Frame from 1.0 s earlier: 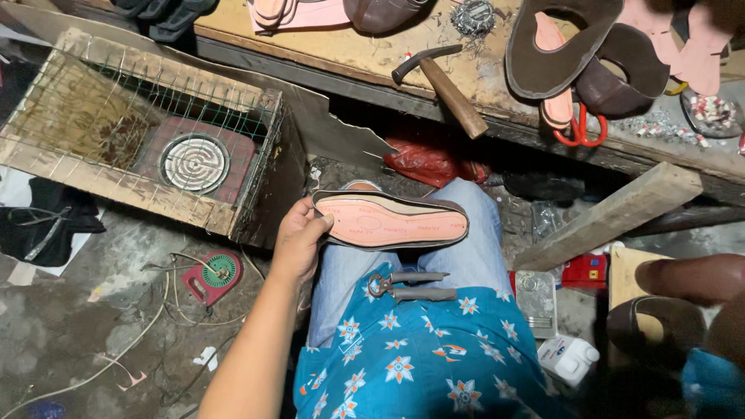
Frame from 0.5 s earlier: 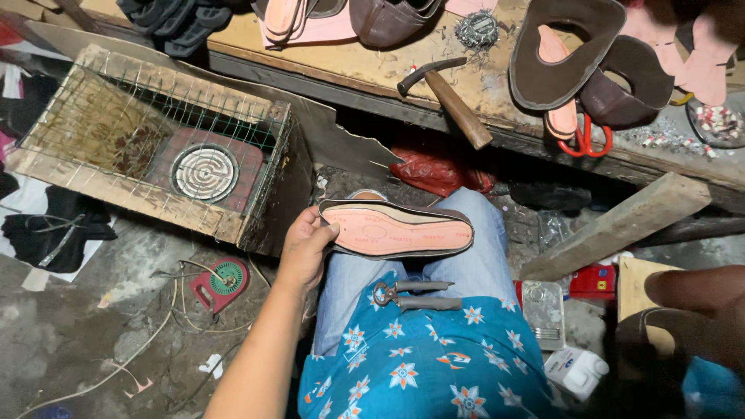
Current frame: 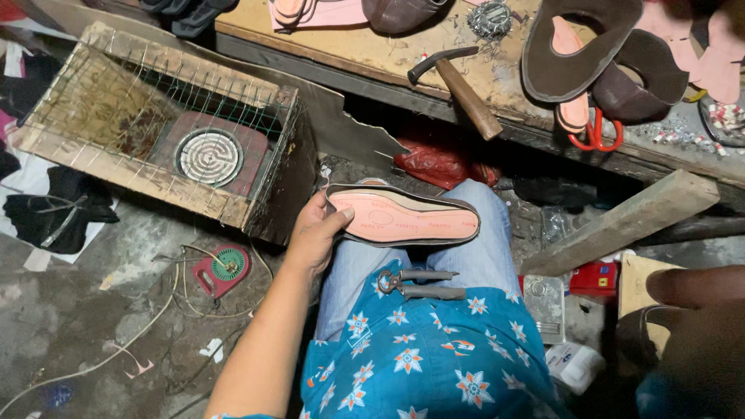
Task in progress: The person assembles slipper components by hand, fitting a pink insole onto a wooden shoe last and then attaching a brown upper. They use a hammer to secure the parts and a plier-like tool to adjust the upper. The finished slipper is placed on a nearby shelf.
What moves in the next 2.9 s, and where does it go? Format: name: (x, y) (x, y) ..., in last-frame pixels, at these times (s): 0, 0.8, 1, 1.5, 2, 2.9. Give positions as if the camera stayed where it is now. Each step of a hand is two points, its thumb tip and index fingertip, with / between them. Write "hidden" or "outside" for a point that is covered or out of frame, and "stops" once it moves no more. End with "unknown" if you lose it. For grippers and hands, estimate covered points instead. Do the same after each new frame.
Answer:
shoe last with pink insole and brown upper: (403, 216) (413, 201) (423, 203) (436, 192) (453, 165) (427, 240)
metal pincer pliers: (414, 284) (412, 273) (450, 270) (502, 205) (483, 258) (499, 273)
left hand: (350, 213)/(351, 190) (385, 201)/(382, 169) (401, 206)/(402, 175) (436, 185)/(414, 145) (452, 186)/(452, 136) (465, 260)/(484, 214)

